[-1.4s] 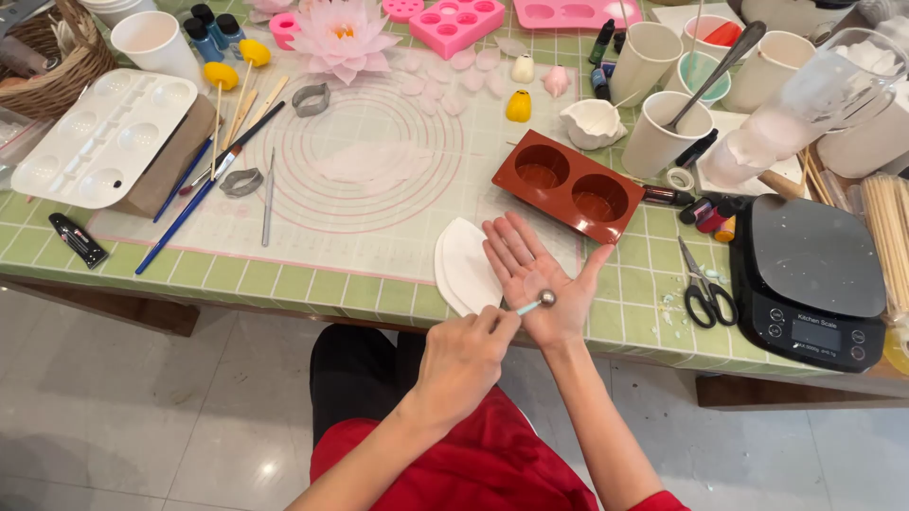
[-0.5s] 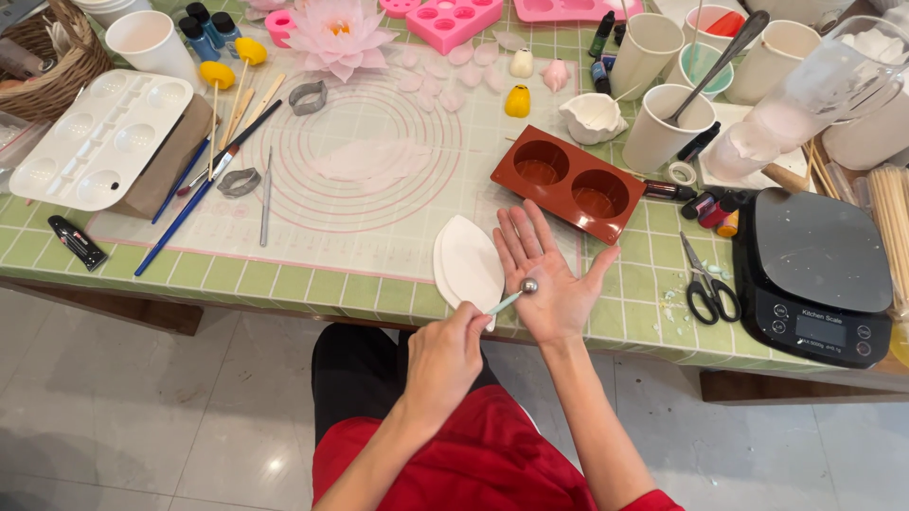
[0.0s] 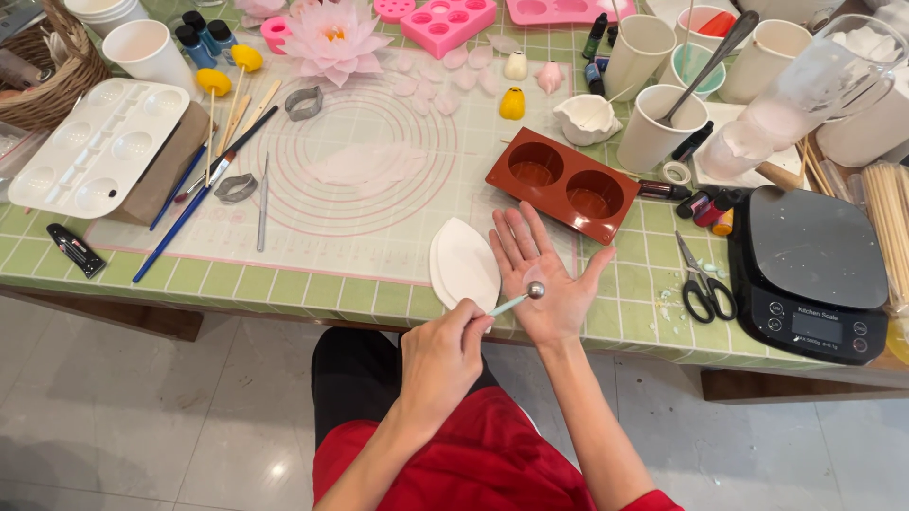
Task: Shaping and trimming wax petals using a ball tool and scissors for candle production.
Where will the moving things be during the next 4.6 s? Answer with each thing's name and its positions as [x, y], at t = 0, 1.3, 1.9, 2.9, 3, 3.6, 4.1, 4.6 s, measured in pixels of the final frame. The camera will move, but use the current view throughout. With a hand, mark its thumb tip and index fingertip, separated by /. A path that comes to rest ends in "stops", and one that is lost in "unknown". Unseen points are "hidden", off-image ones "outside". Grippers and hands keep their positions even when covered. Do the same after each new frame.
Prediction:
teal ball tool with metal tips: [504, 307] [512, 234] [489, 205] stops
pale pink wax petal: [538, 281] [597, 303] [562, 327] [489, 314] [487, 314] [479, 310] stops
left hand: [487, 318]/[477, 324] [512, 223]/[512, 212] [562, 323]/[550, 318] [476, 314]/[487, 291] [478, 317]/[488, 295] [472, 308]/[482, 293] [472, 303]/[478, 298] [472, 306]/[471, 308]
right hand: [623, 245]/[521, 206] [702, 248]/[601, 186] [625, 243]/[537, 213] [506, 309]/[479, 310] [505, 309]/[480, 315] [500, 310]/[477, 313] [496, 312]/[474, 317] [493, 314]/[473, 315]

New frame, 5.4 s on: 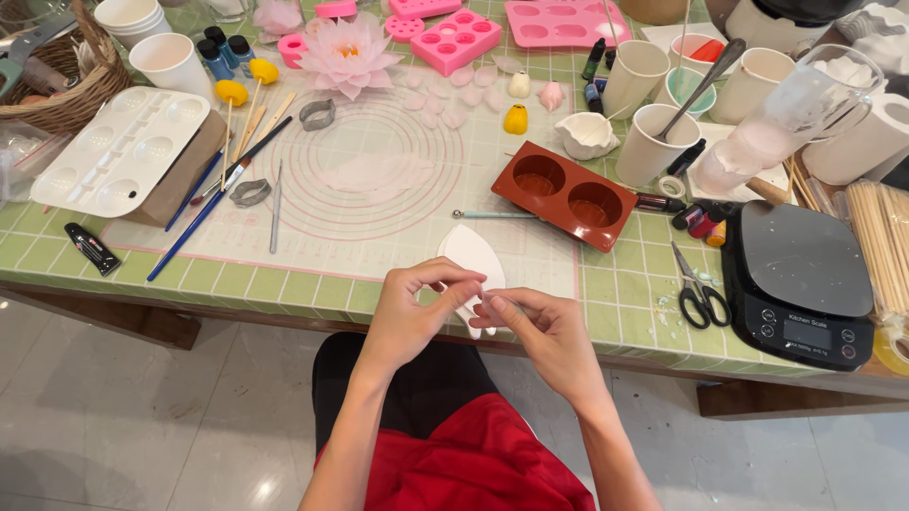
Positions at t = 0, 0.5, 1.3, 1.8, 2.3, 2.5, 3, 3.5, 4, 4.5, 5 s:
pale pink wax petal: [481, 294] [488, 272] [512, 250] [415, 90] [475, 114] [478, 113] stops
white leaf-shaped veiner top half: [476, 257] [476, 257] [476, 257] [476, 257] [476, 257] [476, 257] [476, 257] [470, 265] [473, 248] [447, 227] [485, 247]
left hand: [475, 287]/[482, 285] [472, 257]/[474, 257] [508, 259]/[505, 236] [412, 89]/[410, 93] [474, 111]/[472, 107] [469, 114]/[471, 101] [409, 94]/[411, 84] [313, 159]/[321, 149] [313, 184]/[329, 168] [322, 181]/[329, 173] [321, 179]/[328, 170]
right hand: [498, 303]/[480, 297] [505, 287]/[487, 281] [522, 267]/[517, 245] [514, 257]/[509, 248] [488, 269]/[485, 265] [483, 269]/[481, 265] [479, 271]/[480, 264] [459, 360]/[444, 290] [490, 269]/[479, 262] [505, 209]/[493, 209] [534, 231]/[516, 237]

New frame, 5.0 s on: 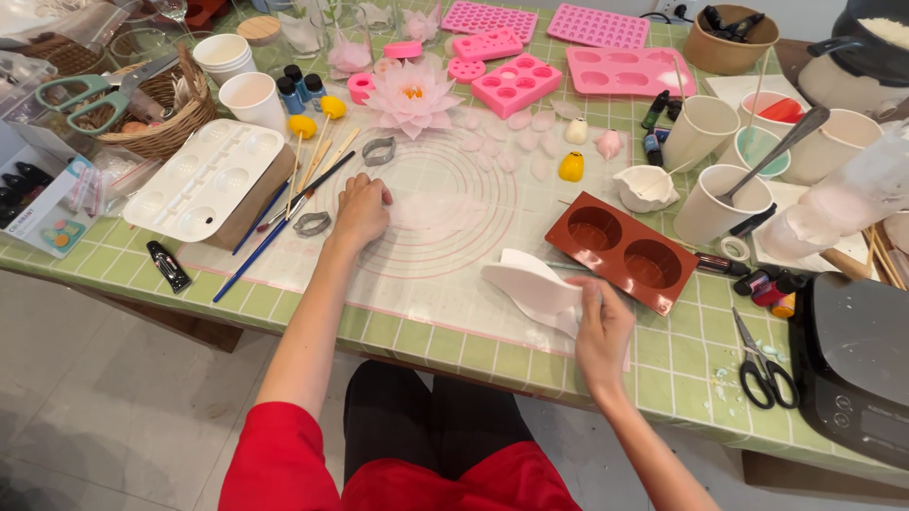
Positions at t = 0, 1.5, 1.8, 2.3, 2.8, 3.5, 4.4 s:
pale pink wax petal: hidden [378, 208] [407, 210] [561, 292] [589, 298] [596, 300] [523, 278]
white leaf-shaped veiner top half: [537, 295] [592, 303] [617, 340] [626, 366] [674, 373] [669, 385] [749, 388]
left hand: [378, 212]/[386, 204] [378, 199]/[379, 198] [415, 195]/[414, 174] [579, 271]/[583, 242] [592, 279]/[604, 251] [596, 275]/[601, 238] [530, 267]/[529, 250]
right hand: [589, 283]/[569, 287] [681, 258]/[642, 278] [587, 245]/[571, 243] [589, 276]/[574, 273] [630, 277]/[619, 272] [611, 305]/[616, 292] [710, 282]/[721, 286]

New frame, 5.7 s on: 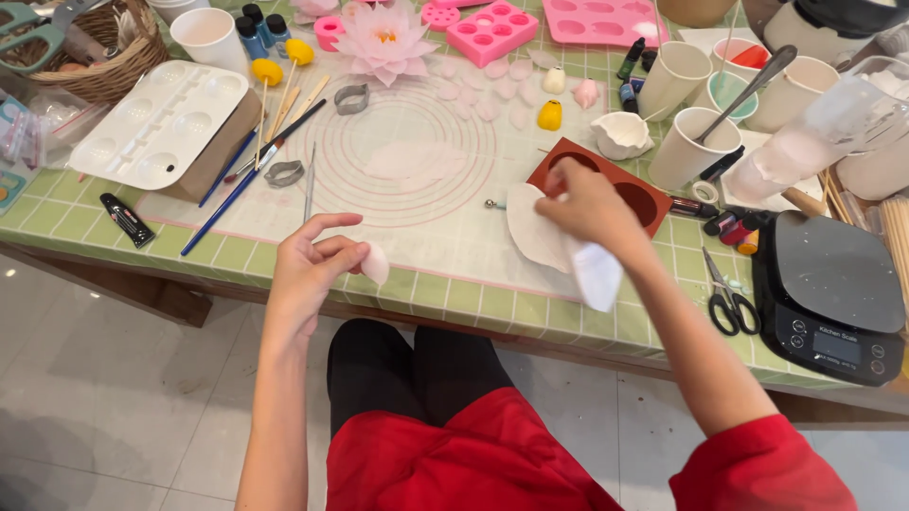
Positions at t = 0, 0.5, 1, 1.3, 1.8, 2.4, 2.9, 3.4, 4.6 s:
pale pink wax petal: [375, 263] [383, 278] [451, 275] [462, 275] [462, 273] [464, 273] [464, 273] [471, 270] hidden
white leaf-shaped veiner top half: [595, 273] [538, 297] [567, 285] [573, 285] [585, 273] [604, 284] [589, 291] [574, 290] [469, 256]
white leaf-shaped veiner bottom half: [534, 227] [472, 256] stops
left hand: [366, 250]/[362, 220] [375, 264]/[375, 241] [451, 262]/[452, 261] [468, 260]/[468, 260] [462, 261]/[461, 254] [466, 260]/[462, 255] [464, 257]/[456, 252] [522, 313]/[563, 296] [454, 237]/[460, 226]
right hand: [541, 212]/[557, 190] [491, 239]/[495, 229] [528, 200]/[536, 207] [541, 200]/[546, 203] [599, 165]/[580, 172] [628, 166]/[612, 166] [607, 170]/[592, 174] [602, 176]/[591, 176] [504, 277]/[498, 252]

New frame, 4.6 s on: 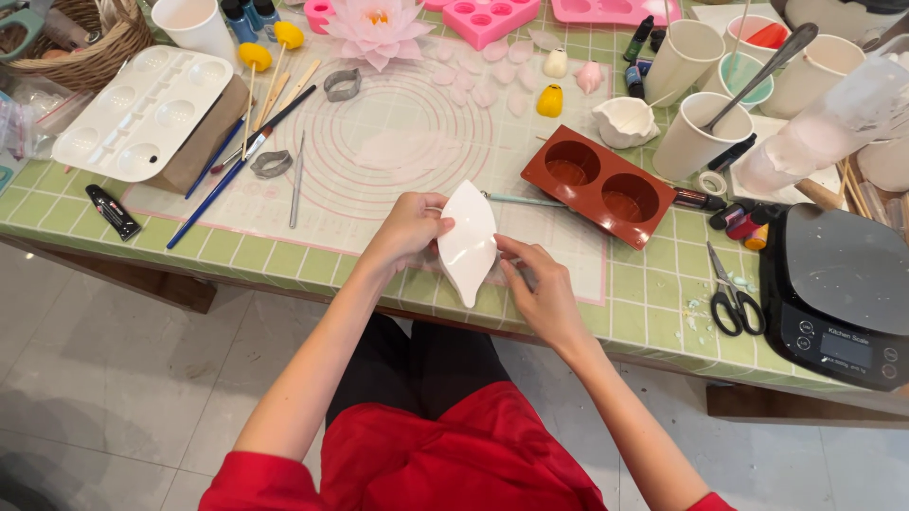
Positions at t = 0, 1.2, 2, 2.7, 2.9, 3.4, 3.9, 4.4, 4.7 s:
white leaf-shaped veiner top half: [467, 243] [467, 237] [473, 225] [476, 222] [476, 221] [469, 216] stops
white leaf-shaped veiner bottom half: [472, 278] hidden hidden [489, 243] [487, 242] [469, 214] [462, 221] [455, 214] [449, 211]
left hand: [453, 222]/[460, 210] [464, 302]/[463, 288] [479, 296]/[472, 269] [461, 266]/[463, 261] [480, 275]/[471, 259] [482, 260]/[463, 251] [452, 255]/[455, 250] [456, 256]/[460, 238] [447, 246]/[454, 237]
right hand: [503, 267]/[498, 240] [501, 284]/[483, 260] [492, 282]/[484, 266] [496, 280]/[485, 254] [497, 275]/[489, 256] [488, 269]/[481, 248] [487, 280]/[467, 245] [500, 256]/[483, 239] [486, 262]/[475, 232]

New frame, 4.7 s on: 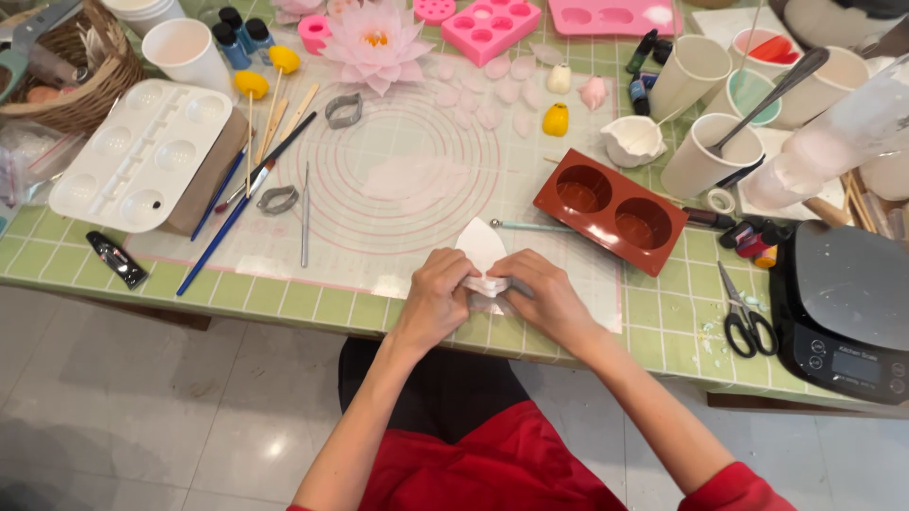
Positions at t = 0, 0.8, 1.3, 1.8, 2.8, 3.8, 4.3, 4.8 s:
white leaf-shaped veiner top half: [481, 254] [481, 252] [480, 253] [482, 249] [479, 240] [481, 267] [467, 248] [467, 241]
left hand: [463, 281]/[471, 274] [481, 285]/[482, 268] [467, 282]/[477, 262] [464, 277]/[475, 255] [488, 280]/[487, 272] [490, 339]/[480, 321] [444, 226]/[453, 239] [443, 219]/[448, 232]
right hand: [504, 298]/[493, 270] [505, 295]/[488, 263] [510, 278]/[492, 261] [511, 275]/[496, 260] [504, 291]/[497, 266] [537, 277]/[532, 261] [517, 298]/[505, 288] [493, 315]/[484, 296]

